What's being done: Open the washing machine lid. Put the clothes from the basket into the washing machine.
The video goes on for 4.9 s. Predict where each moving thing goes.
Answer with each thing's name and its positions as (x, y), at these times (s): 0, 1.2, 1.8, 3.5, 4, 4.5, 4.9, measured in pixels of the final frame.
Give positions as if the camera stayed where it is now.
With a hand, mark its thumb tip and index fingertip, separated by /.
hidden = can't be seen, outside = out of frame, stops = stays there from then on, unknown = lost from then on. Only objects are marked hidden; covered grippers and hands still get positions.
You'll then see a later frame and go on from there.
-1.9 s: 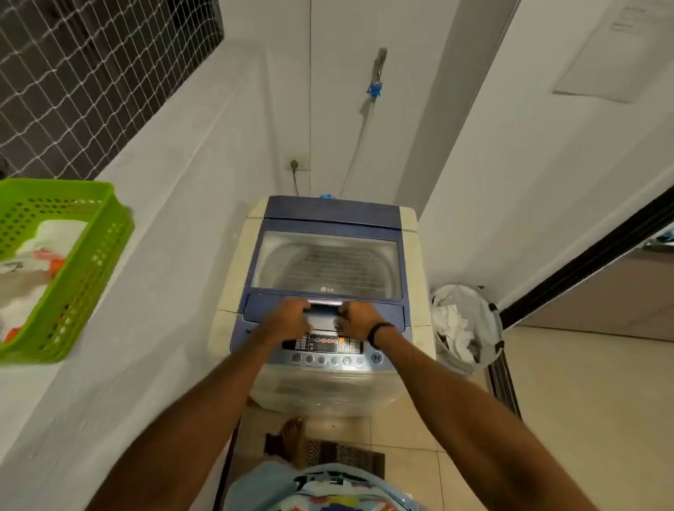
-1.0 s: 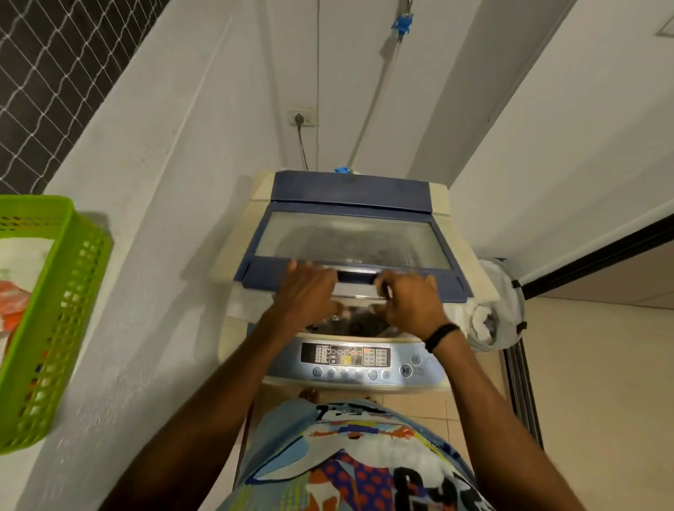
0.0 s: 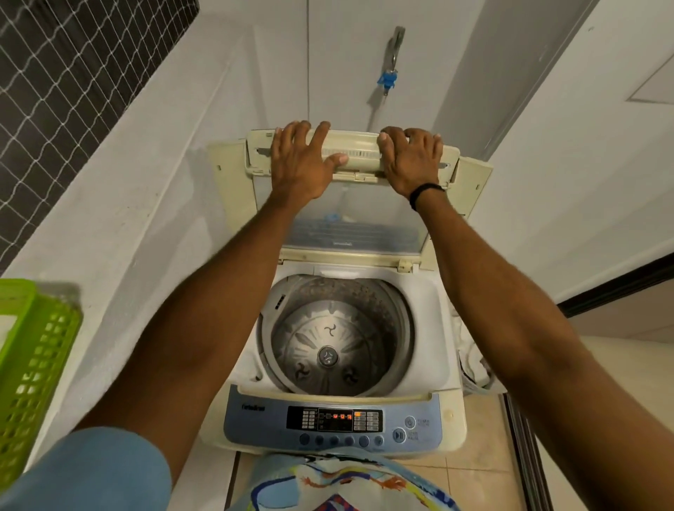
washing machine lid: (351, 200) (328, 208) stops
white garment: (473, 358) (473, 358) (473, 358) (495, 340) (493, 297) (344, 321) (322, 337)
left hand: (340, 157)/(322, 128) (405, 279)/(399, 258) (508, 429)/(507, 431) (539, 312)/(529, 314) (604, 287)/(584, 288) (356, 315)/(344, 317) (380, 336)/(380, 339)
right hand: (388, 139)/(386, 142) (453, 290)/(459, 281) (528, 436)/(521, 441) unknown

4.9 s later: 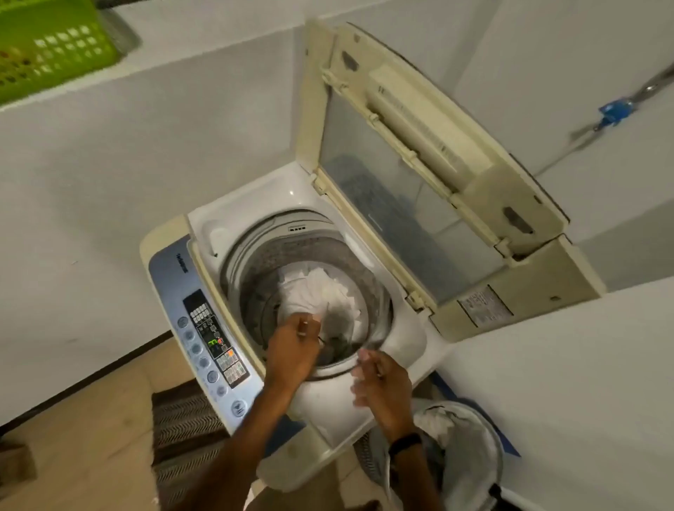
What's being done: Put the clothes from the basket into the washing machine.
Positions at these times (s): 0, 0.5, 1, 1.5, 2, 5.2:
cream garment: hidden (487, 440) (440, 424) (502, 494) (570, 495) hidden
blue-grey clothes: hidden (443, 467) (443, 467) (443, 467) hidden (467, 359)
left hand: (317, 318)/(317, 323) (461, 479)/(452, 486) (423, 435)/(423, 447) (473, 467)/(481, 475) (503, 428)/(520, 429) (381, 356)/(383, 353)
right hand: (364, 359)/(357, 362) (450, 503)/(444, 509) (431, 434)/(443, 429) outside/(487, 503) (584, 503)/(527, 508) unknown

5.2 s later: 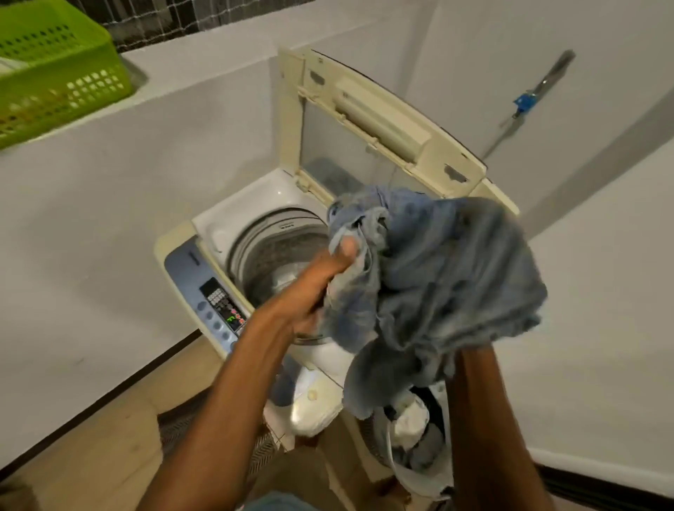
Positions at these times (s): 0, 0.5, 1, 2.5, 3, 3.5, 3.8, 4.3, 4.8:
blue-grey clothes: (432, 279) (338, 220) (315, 283) hidden (322, 313) (322, 313) (322, 313) hidden hidden
white cloth bundle: (411, 424) (411, 424) (411, 424) (412, 428) (454, 460) (368, 275) (323, 254) (300, 298) (300, 298)
left hand: (366, 252)/(368, 261) (301, 191)/(290, 166) (310, 260)/(257, 250) (433, 404)/(414, 406) (516, 454)/(495, 419) (401, 281)/(388, 251) (325, 249)/(313, 221) (362, 287)/(357, 271) (449, 407)/(444, 395)

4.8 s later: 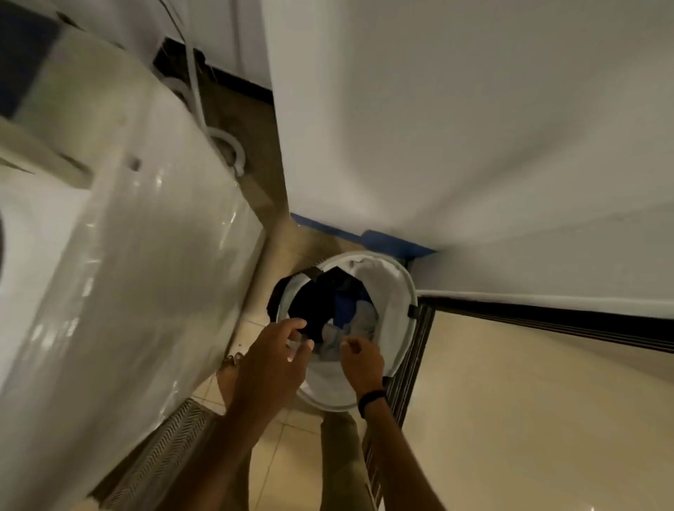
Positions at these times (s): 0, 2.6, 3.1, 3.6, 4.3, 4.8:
blue and grey clothes: (348, 316) outside outside outside stops

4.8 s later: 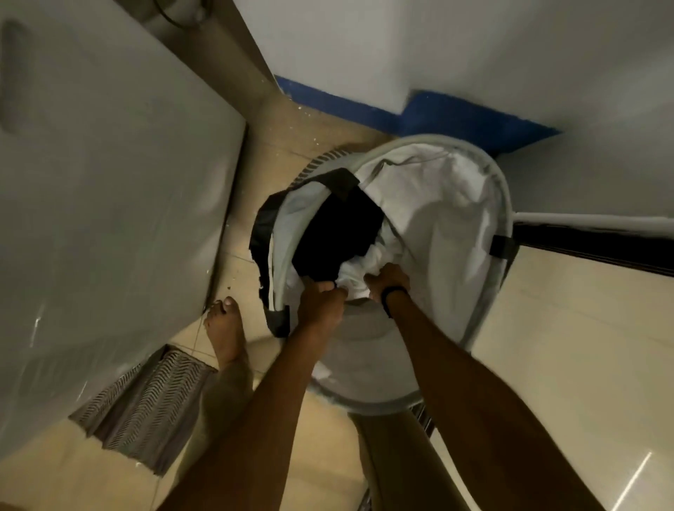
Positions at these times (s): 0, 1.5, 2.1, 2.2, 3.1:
white garment: (363, 272) hidden outside stops

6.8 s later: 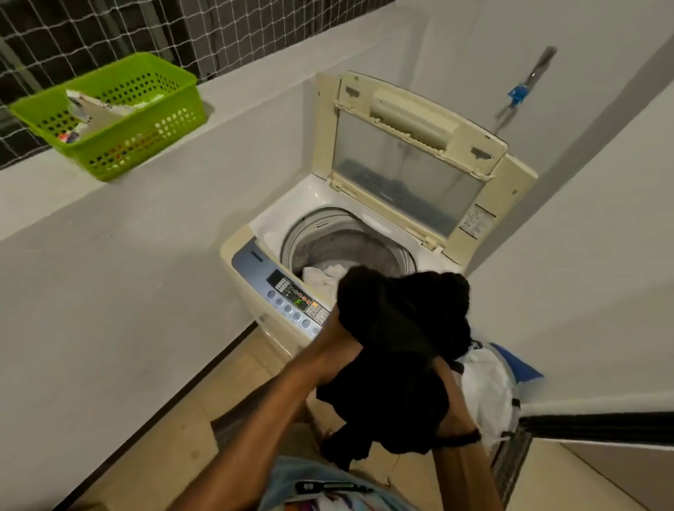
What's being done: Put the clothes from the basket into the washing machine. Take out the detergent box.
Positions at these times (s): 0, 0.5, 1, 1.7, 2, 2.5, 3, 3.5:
black clothes: hidden hidden (394, 211) (344, 242) (337, 251) stops

